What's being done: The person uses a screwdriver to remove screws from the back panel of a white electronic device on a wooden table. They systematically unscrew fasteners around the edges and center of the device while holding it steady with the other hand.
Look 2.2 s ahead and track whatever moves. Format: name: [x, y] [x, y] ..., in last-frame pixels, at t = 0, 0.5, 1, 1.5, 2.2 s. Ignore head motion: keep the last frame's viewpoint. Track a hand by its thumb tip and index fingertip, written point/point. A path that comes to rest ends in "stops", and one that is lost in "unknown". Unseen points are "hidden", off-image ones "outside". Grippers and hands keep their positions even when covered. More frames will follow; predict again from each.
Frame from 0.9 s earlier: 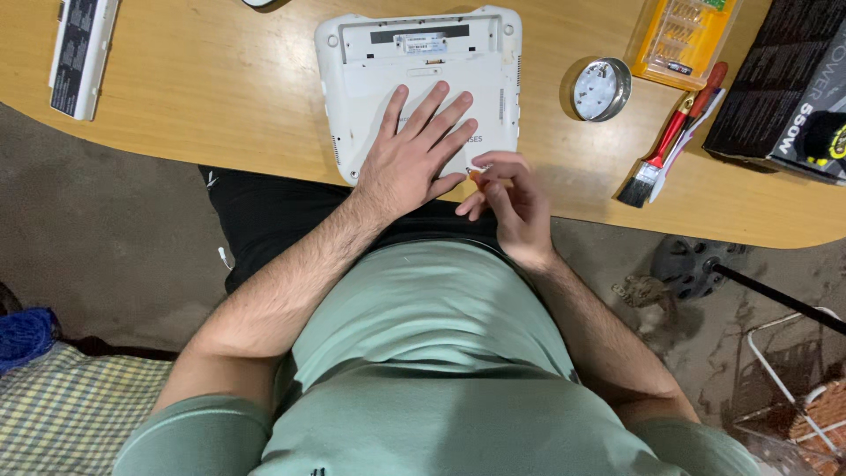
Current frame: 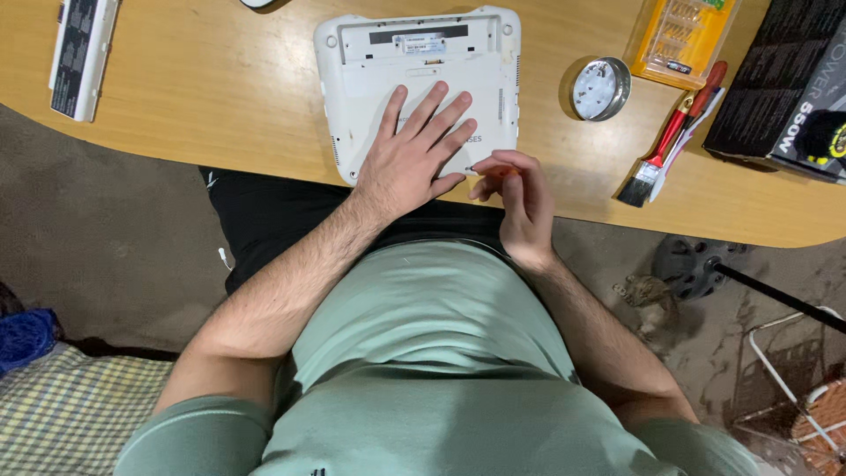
left hand: [459, 177]/[475, 121] [460, 177]/[471, 128] [465, 160]/[456, 155] [455, 147]/[455, 154] [469, 157]/[475, 183]
right hand: [515, 173]/[496, 158] [529, 174]/[503, 162] [521, 159]/[495, 146] [466, 164]/[491, 172] [492, 162]/[494, 157]

